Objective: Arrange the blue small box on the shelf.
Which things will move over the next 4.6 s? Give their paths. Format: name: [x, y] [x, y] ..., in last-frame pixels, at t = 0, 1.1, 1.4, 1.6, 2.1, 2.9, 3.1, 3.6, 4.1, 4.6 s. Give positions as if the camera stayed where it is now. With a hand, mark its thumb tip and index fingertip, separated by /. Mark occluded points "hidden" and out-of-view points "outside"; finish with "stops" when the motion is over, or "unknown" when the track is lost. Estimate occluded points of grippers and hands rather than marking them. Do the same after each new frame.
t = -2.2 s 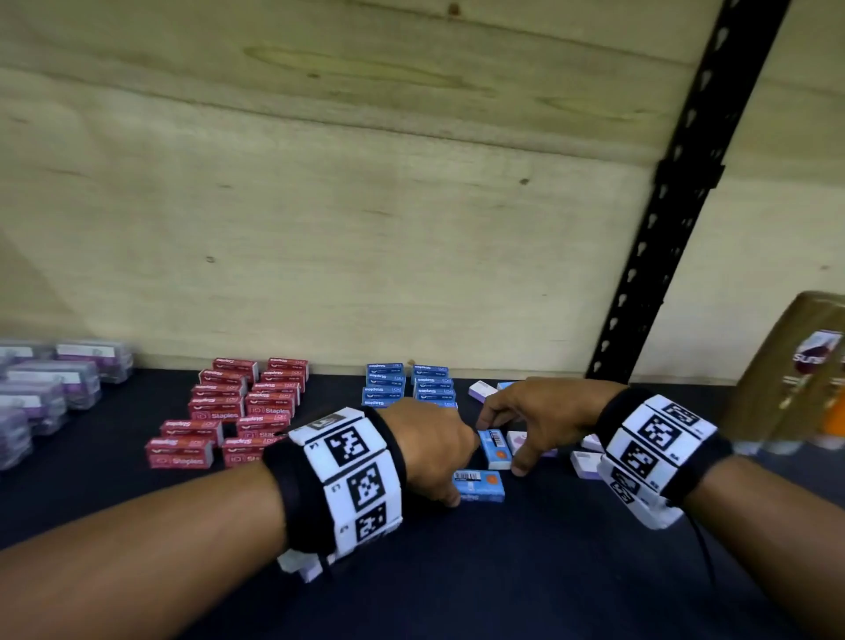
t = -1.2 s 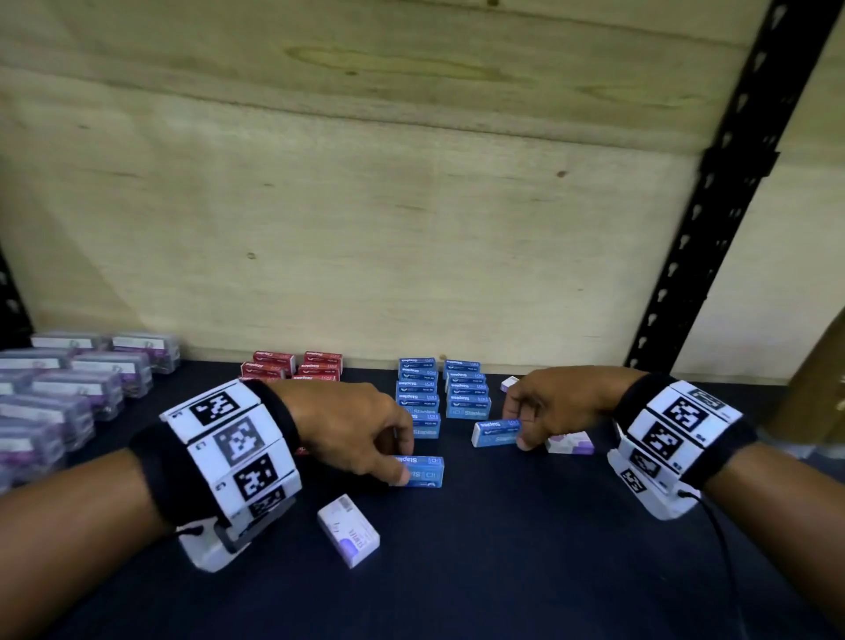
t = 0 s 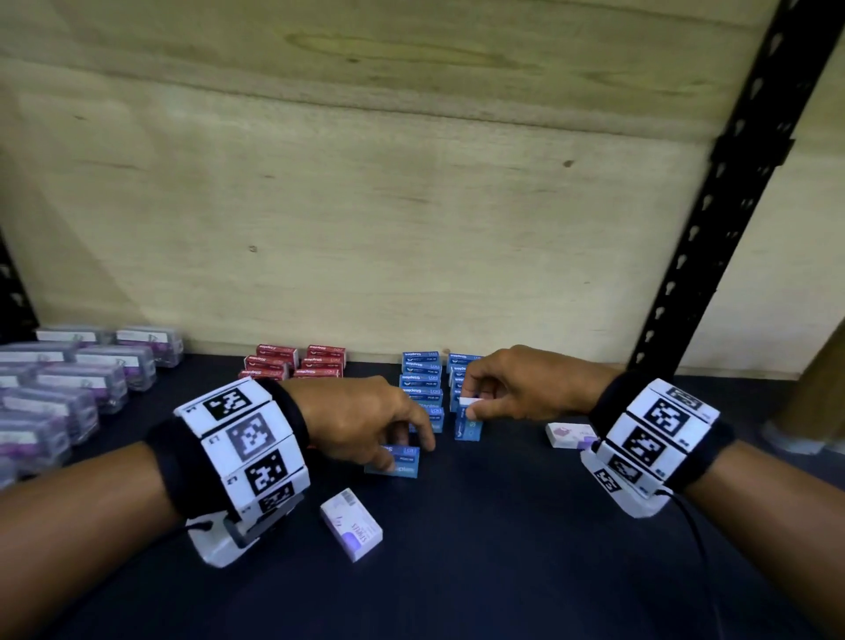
small blue staples box: [397, 462] [417, 449] stops
small blue staples box: [548, 379] [548, 379] [548, 379] [548, 379] [548, 379] [555, 386] [565, 373] [514, 421] [479, 445] [477, 443]
left hand: [404, 463]/[438, 447] [404, 448]/[394, 435] [408, 455]/[400, 430] [410, 460]/[401, 424] [416, 461]/[403, 426] [409, 443]/[399, 421] [409, 442]/[400, 427] [407, 443]/[401, 434] [411, 441]/[405, 428] [415, 450]/[399, 418]
right hand: [465, 417]/[468, 406] [491, 425]/[496, 411] [494, 433]/[496, 409] [530, 409]/[524, 395] [651, 411]/[626, 400] [573, 396]/[558, 374] [578, 373]/[577, 372] [525, 405]/[520, 413] [496, 444]/[502, 431] [491, 451]/[495, 428]

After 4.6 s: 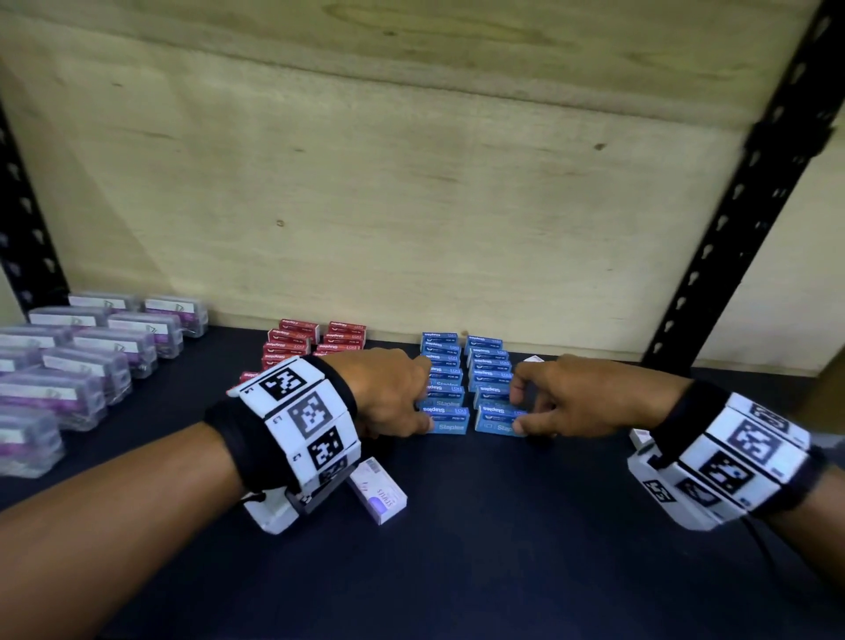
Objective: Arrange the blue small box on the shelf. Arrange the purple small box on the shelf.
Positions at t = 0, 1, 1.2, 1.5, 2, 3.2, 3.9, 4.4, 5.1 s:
small purple and white box: [378, 490] [378, 490] [385, 485] [389, 470] [389, 459] [472, 354] [568, 341] [572, 353] [572, 363]
small purple and white box: [533, 359] [542, 371] [538, 371] [546, 365] [544, 361] [611, 364] [616, 360] [614, 368] [609, 366]
left hand: [439, 423]/[422, 393] [359, 511]/[392, 480] [376, 493]/[395, 478] [390, 466]/[398, 469] [395, 447]/[405, 454] [461, 356]/[504, 337] [565, 344]/[566, 332] [564, 356]/[552, 345] [561, 368]/[552, 353]
right hand: [512, 428]/[515, 407] [542, 384]/[568, 380] [547, 385]/[567, 374] [566, 368]/[560, 366] [567, 359]/[563, 359] [603, 355]/[605, 363] [618, 367]/[622, 364] [631, 379]/[623, 372] [623, 369]/[616, 355]

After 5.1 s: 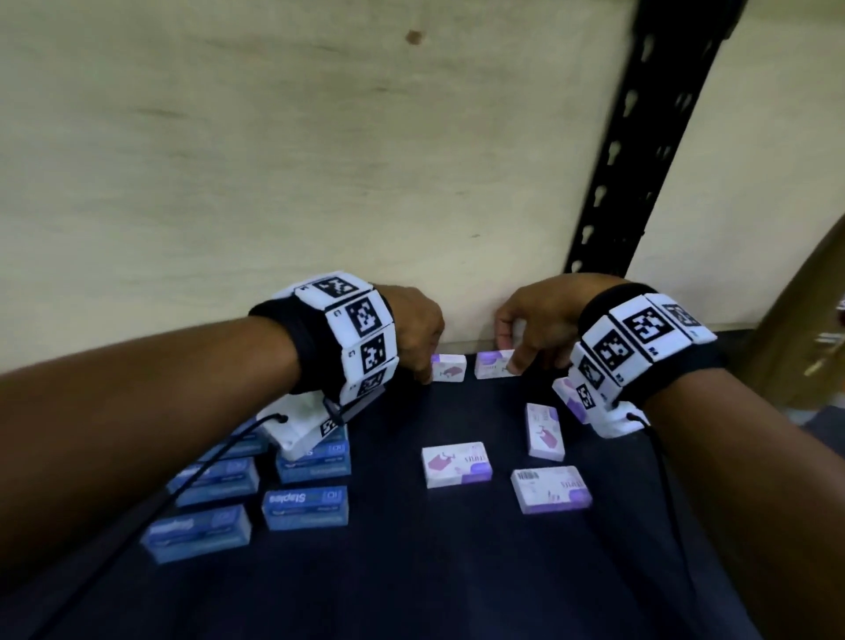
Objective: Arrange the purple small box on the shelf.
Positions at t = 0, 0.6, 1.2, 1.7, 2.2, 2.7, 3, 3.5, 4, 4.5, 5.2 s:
small purple and white box: [457, 465] [457, 465] [457, 465] [464, 466] [456, 441] [450, 440] [456, 431] [457, 409] [461, 400] hidden hidden
small purple and white box: [544, 431] [544, 431] [544, 431] [543, 432] [528, 407] [518, 395] [517, 395] [513, 390] stops
small purple and white box: [551, 490] [551, 490] [551, 490] [551, 490] [551, 490] [551, 490] [551, 490] [551, 490] [551, 490] [551, 490] [532, 489]
small purple and white box: [570, 399] [570, 399] [570, 399] [570, 399] [570, 399] [570, 399] [570, 399] [570, 399] [570, 399] [570, 399] [587, 409]
left hand: [433, 376]/[425, 355] [435, 388]/[409, 361] [449, 426]/[422, 399] [453, 479]/[429, 441] [449, 414]/[448, 403] [454, 429]/[488, 426] [449, 422]/[446, 417] [443, 408]/[432, 391] [447, 394]/[454, 379] [489, 396]/[475, 334] [511, 509]/[501, 454]
right hand: [511, 367]/[505, 346] [514, 373]/[508, 345] [524, 373]/[540, 365] [547, 460]/[535, 406] [532, 442]/[520, 398] [531, 410]/[520, 385] [531, 402]/[521, 379] [523, 394]/[523, 376] [521, 393]/[520, 371] [557, 369]/[562, 349] [575, 415]/[595, 406]

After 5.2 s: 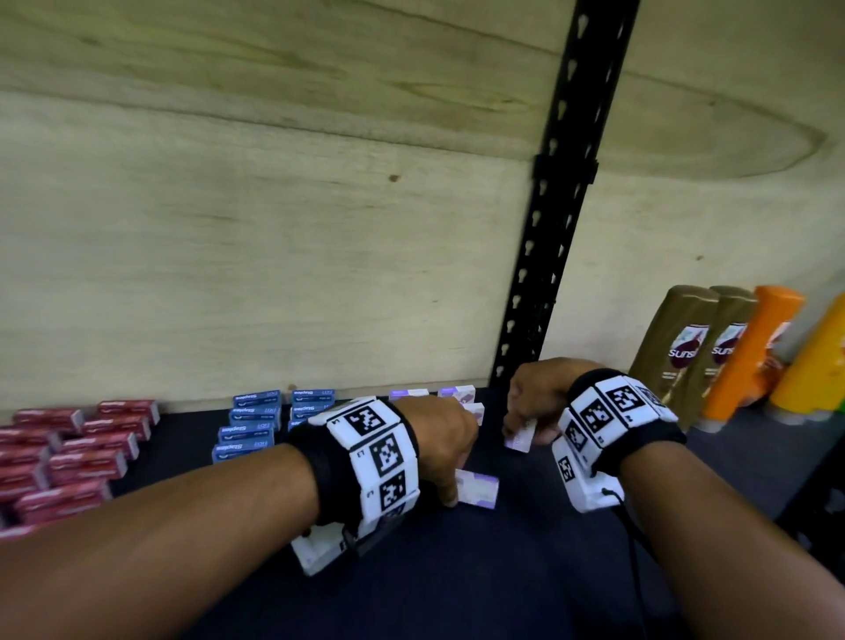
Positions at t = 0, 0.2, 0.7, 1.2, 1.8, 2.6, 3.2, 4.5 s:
small purple and white box: [475, 488] [447, 478] [431, 459] [429, 480] [407, 460] [431, 451] [432, 448] hidden
small purple and white box: [522, 434] [491, 430] [478, 435] [477, 432] [471, 430] [471, 429] [472, 434] hidden
left hand: [458, 499]/[453, 462] [430, 485]/[426, 453] [424, 465]/[445, 430] [414, 463]/[472, 459] [405, 461]/[429, 428] [422, 444]/[417, 425] [416, 439]/[404, 442] outside
right hand: [509, 435]/[523, 428] [500, 438]/[487, 434] [484, 443]/[479, 426] [484, 444]/[483, 430] [485, 443]/[483, 430] [485, 434]/[478, 421] [492, 438]/[483, 426] [98, 428]/[143, 377]

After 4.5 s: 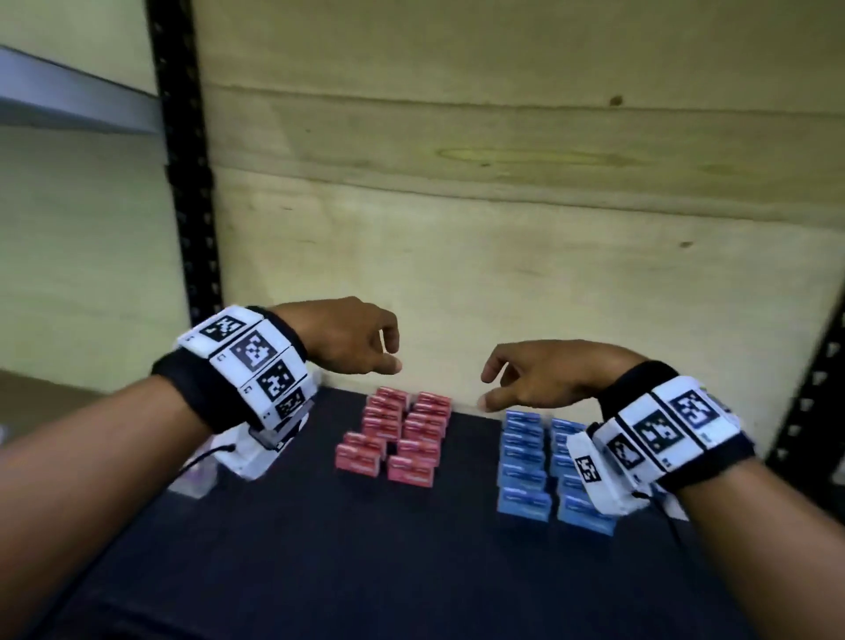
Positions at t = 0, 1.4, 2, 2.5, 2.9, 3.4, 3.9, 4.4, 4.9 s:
clear plastic paper clip case: hidden [131, 478] [132, 494] stops
clear plastic paper clip case: hidden [179, 493] [190, 514] stops
clear plastic paper clip case: hidden [116, 424] [116, 424] [147, 433] [161, 442] [166, 460] [161, 469] [153, 461] [153, 461]
clear plastic paper clip case: hidden [177, 437] [177, 437] [206, 439] [210, 454] [213, 472] stops
clear plastic paper clip case: hidden [169, 402] [169, 402] [169, 402] [169, 402] [169, 402] [169, 402] [180, 411] [185, 415]
clear plastic paper clip case: hidden [221, 410] [221, 410] [221, 410] [221, 410] [221, 410] [221, 410] [223, 419] [236, 423]
left hand: [409, 366]/[398, 355] [128, 441]/[141, 441] [122, 448]/[154, 434] [155, 401]/[171, 400] [160, 421]/[184, 414] [164, 439]/[190, 434] [161, 453]/[190, 447] [173, 411]/[190, 417] [191, 388]/[200, 390]
right hand: [475, 405]/[483, 379] [165, 497]/[166, 466] [159, 472]/[175, 464] [210, 442]/[196, 423] [213, 454]/[201, 434] [214, 478]/[206, 462] [211, 488]/[205, 467] [209, 435]/[211, 424] [232, 418]/[236, 406]

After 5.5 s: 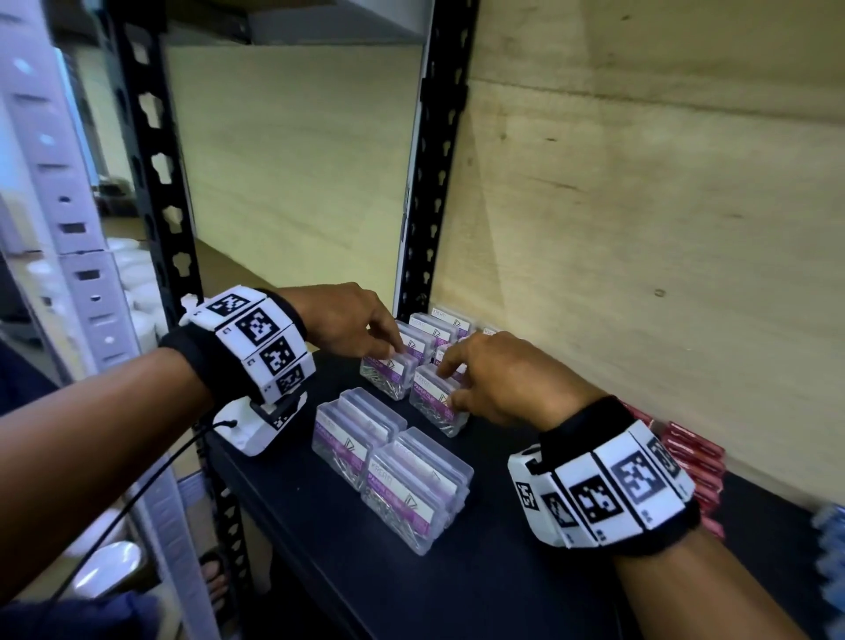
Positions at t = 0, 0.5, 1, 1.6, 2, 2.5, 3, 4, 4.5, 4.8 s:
clear plastic paper clip case: [387, 373] [389, 390] [390, 405] [389, 405] [387, 405] [388, 398] stops
clear plastic paper clip case: [437, 400] [438, 421] [444, 439] stops
clear plastic paper clip case: [415, 342] [415, 342] [415, 342] [415, 342] [415, 342] [418, 349] [409, 348] [406, 378] [409, 385] [409, 389]
clear plastic paper clip case: [451, 362] [451, 362] [451, 362] [451, 362] [451, 362] [451, 368] [456, 375] [452, 407] [455, 418] [456, 423]
left hand: [398, 352]/[407, 353] [411, 372]/[410, 371] [411, 392]/[403, 397] [414, 395]/[405, 396] [412, 396]/[401, 399] [422, 366]/[405, 372] [403, 328]/[416, 331] [411, 360]/[422, 365] [411, 377]/[418, 380] [412, 380]/[419, 384]
right hand: [446, 399]/[431, 367] [443, 424]/[432, 403] [448, 454]/[438, 433] [453, 458]/[441, 439] [452, 456]/[439, 437] [462, 399]/[460, 391] [472, 369]/[463, 359] [466, 415]/[454, 395] [469, 436]/[457, 415] [471, 441]/[459, 420]

